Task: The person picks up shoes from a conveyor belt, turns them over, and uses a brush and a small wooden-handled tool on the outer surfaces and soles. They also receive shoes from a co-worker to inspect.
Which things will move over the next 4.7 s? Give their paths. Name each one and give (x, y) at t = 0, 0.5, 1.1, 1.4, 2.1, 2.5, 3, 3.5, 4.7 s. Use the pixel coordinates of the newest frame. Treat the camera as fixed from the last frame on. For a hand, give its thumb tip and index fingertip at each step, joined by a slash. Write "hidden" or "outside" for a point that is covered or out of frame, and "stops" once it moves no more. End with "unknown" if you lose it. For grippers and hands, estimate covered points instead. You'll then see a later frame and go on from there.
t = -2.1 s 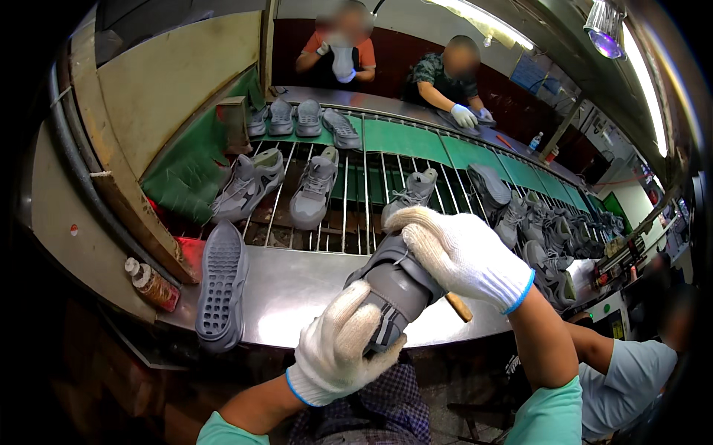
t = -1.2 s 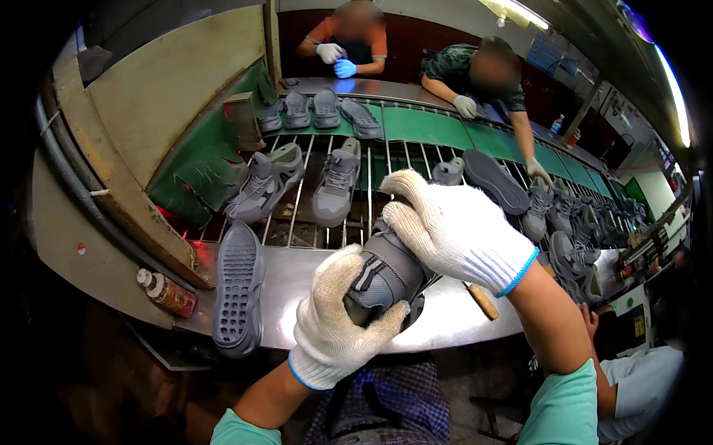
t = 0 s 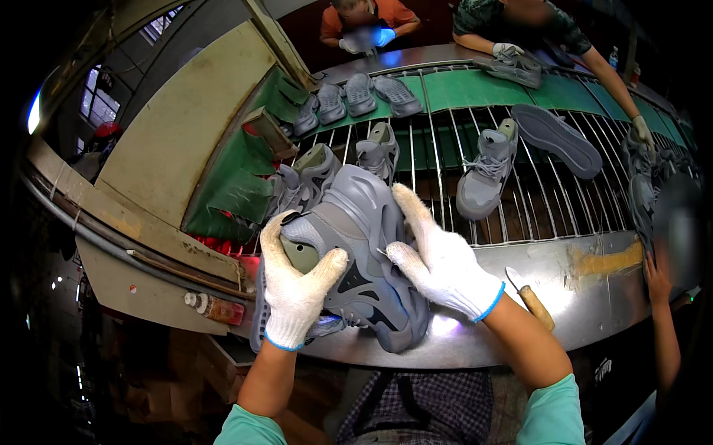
grey sneaker with sole: (359, 256) (361, 259) (348, 268) (342, 269) (456, 394) (445, 385) (433, 382) (430, 373) (407, 356)
left hand: (342, 256)/(292, 213) (345, 265)/(290, 217) (324, 271)/(269, 235) (318, 264)/(272, 233) outside/(458, 436) (441, 444)/(450, 438) outside/(453, 444) (445, 440)/(456, 433) (428, 422)/(439, 416)
right hand: (391, 255)/(403, 188) (376, 244)/(393, 199) (386, 306)/(399, 258) (399, 312)/(407, 272) (517, 412)/(549, 359) (502, 411)/(538, 371) (509, 404)/(524, 377) (494, 399)/(518, 371) (468, 383)/(484, 358)

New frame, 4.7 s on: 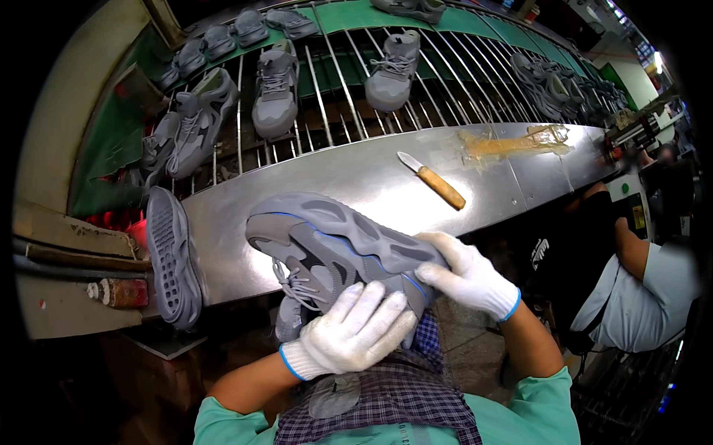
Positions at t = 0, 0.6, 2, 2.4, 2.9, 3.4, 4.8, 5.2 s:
grey sneaker with sole: (340, 258) (320, 255) (313, 258) (307, 256) (304, 256) (300, 258) (305, 257) (319, 306)
left hand: (395, 326)/(406, 312) (375, 340)/(388, 329) (371, 337)/(384, 324) (377, 340)/(390, 325) (372, 337)/(386, 320) (370, 337)/(384, 319) (357, 347)/(374, 333) (265, 252)/(239, 217)
right hand: (418, 270)/(422, 244) (384, 271)/(381, 246) (353, 220)/(351, 227) (342, 232)/(360, 235) (340, 244)/(338, 216) (316, 219)/(325, 200) (352, 264)/(356, 232) (359, 306)/(354, 270)

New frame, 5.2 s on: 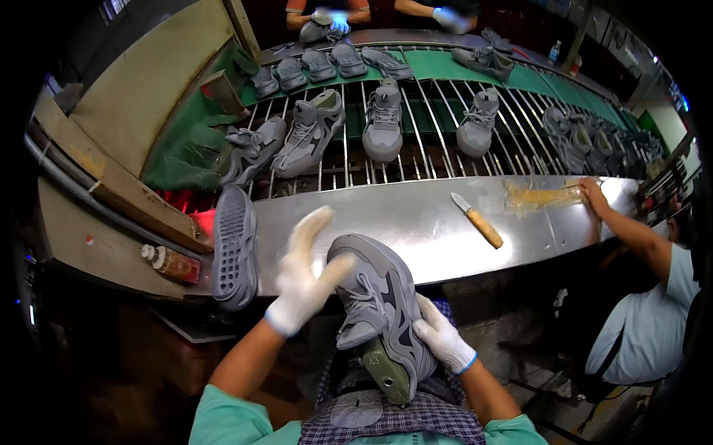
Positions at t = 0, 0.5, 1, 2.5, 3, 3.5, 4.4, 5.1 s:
grey sneaker with sole: (381, 311) (404, 319) (406, 319) (515, 115) (515, 115) hidden hidden hidden
grey sneaker upper on a green last: (478, 123) (478, 123) (478, 123) (483, 129) (470, 120) (412, 273) (451, 318) (443, 344)
grey shoe sole with grid holes: (234, 247) (234, 247) (234, 247) (234, 247) (234, 247) (236, 224) (326, 263) (397, 304)
left hand: (350, 252)/(330, 219) (399, 287)/(393, 249) (409, 292)/(411, 238) (319, 272)/(314, 257) (313, 270)/(311, 258) (272, 201)/(264, 188) (288, 198)/(305, 199) (415, 326)/(417, 265)
right hand: (411, 322)/(409, 293) (420, 322)/(420, 289) (432, 318)/(414, 302) (478, 110)/(509, 108) (495, 114)/(491, 118) (418, 275)/(421, 272) (474, 291)/(450, 289) (463, 315)/(429, 312)

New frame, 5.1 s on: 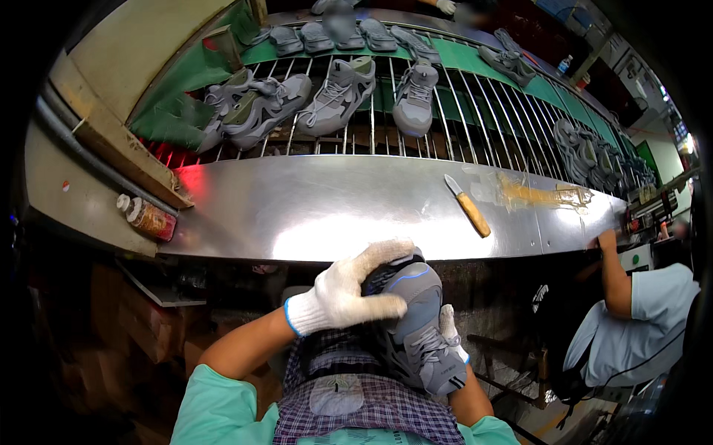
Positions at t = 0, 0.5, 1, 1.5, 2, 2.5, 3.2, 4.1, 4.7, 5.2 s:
grey sneaker upper on a green last: (421, 328) (413, 336) (432, 331) (454, 316) (439, 324) (439, 327) (413, 305) (352, 290) (331, 308) (327, 310)
grey shoe sole with grid holes: (379, 284) (372, 300) (400, 324) (421, 284) (410, 293) (404, 307) (367, 286) (391, 255) (379, 292) (389, 319)
left hand: (400, 308)/(405, 244) (402, 332)/(411, 261) (422, 312)/(441, 251) (411, 292)/(424, 237) (397, 289)/(426, 254) (399, 308)/(413, 261) (409, 200)/(435, 197) (345, 203)/(352, 187) (315, 219)/(329, 210) (350, 227)/(358, 220)
right hand: (443, 300)/(407, 294) (430, 311)/(410, 307) (454, 290)/(423, 284) (477, 302)/(462, 298) (460, 307)/(447, 303) (457, 314)/(446, 309) (437, 237)/(409, 223) (383, 296)/(386, 278) (379, 295)/(381, 258) (370, 278)/(373, 233)

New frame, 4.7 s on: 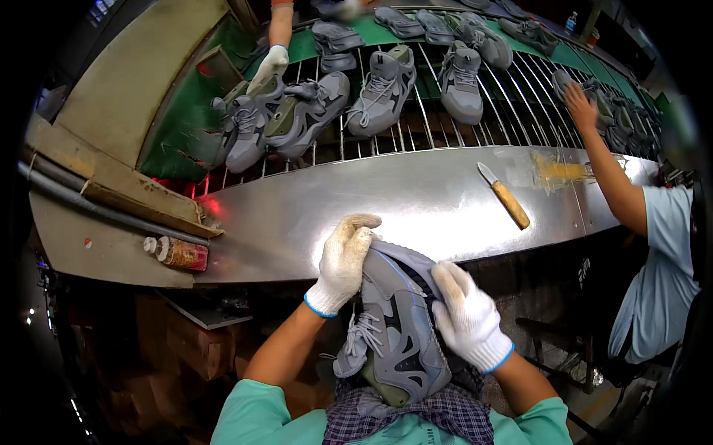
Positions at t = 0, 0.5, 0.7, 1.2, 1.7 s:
grey sneaker upper on a green last: (390, 325) (386, 328) (394, 325) (389, 327) (381, 306)
grey shoe sole with grid holes: (432, 291) (438, 316) (451, 310) (430, 299) (427, 277)
left hand: (364, 233)/(376, 220) (403, 240)/(409, 229) (406, 238)/(412, 223) (406, 226)/(402, 214) (338, 203)/(368, 204)
right hand: (438, 305)/(438, 268) (428, 288)/(427, 241) (435, 254)/(426, 218) (425, 299)/(423, 242) (423, 300)/(435, 238)

